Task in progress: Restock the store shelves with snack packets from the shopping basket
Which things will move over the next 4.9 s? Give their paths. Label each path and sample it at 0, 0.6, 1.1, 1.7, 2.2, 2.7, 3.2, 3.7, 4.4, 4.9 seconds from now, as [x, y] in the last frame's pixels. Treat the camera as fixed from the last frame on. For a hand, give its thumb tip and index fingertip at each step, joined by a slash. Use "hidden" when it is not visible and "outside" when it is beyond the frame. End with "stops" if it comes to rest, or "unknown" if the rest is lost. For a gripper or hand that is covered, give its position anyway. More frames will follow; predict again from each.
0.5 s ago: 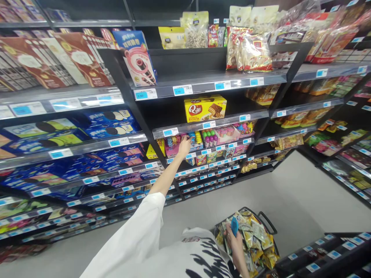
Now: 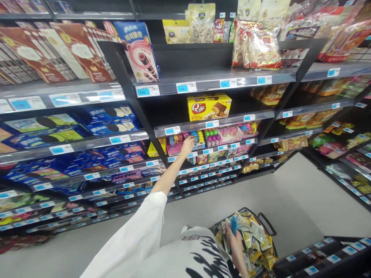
blue lollipop-shaped candy pack: hidden [234, 225] [224, 218] [221, 223] [217, 221] [216, 218] [216, 205] [193, 138] [194, 136] hidden
left hand: [194, 140]/[198, 138] [196, 146]/[199, 142] [223, 220]/[223, 221] [219, 209]/[219, 208] [214, 209]/[214, 203] [214, 207]/[215, 207] [211, 202]/[213, 199] [191, 143]/[193, 140] [197, 143]/[197, 141] [197, 143]/[199, 141]

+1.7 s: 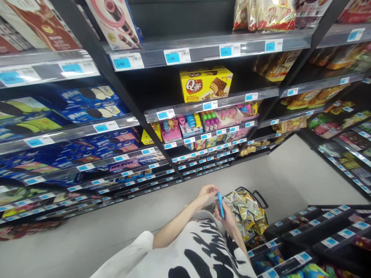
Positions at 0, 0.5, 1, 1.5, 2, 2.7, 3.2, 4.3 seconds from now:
blue lollipop-shaped candy pack: [221, 205] [217, 203] [216, 201] [215, 189] [190, 122] [191, 120] hidden hidden
left hand: [219, 192]/[218, 191] [215, 192]/[213, 187] [214, 191]/[215, 191] [211, 186]/[212, 183] [188, 128]/[190, 124] [194, 128]/[194, 125] [195, 128]/[196, 126] [191, 131]/[191, 125]
right hand: [221, 200]/[218, 209] [219, 201]/[220, 208] [219, 202]/[218, 202] [223, 200]/[221, 200] [225, 204]/[224, 203] [226, 205]/[224, 205] [229, 204]/[226, 204] [216, 199]/[216, 201]

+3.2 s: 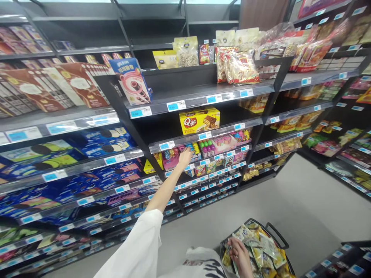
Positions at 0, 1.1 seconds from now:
right hand: [232, 238]/[231, 239] [218, 232]/[219, 235]

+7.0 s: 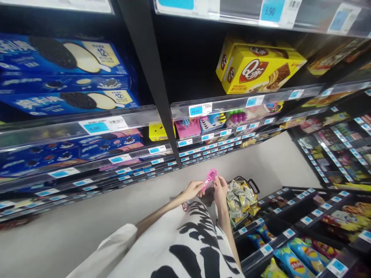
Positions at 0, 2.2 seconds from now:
left hand: [206, 184]/[205, 191] [213, 141]/[214, 130]
right hand: [216, 177]/[215, 177] [210, 121]/[207, 121]

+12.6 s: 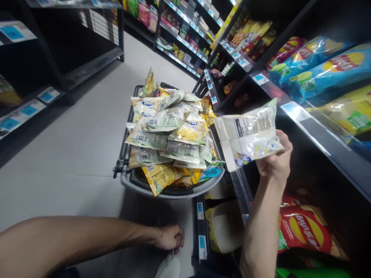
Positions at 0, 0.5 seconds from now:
pale green and white snack packet: [249, 137] [333, 111]
right hand: [269, 157]/[271, 132] [318, 130]/[298, 134]

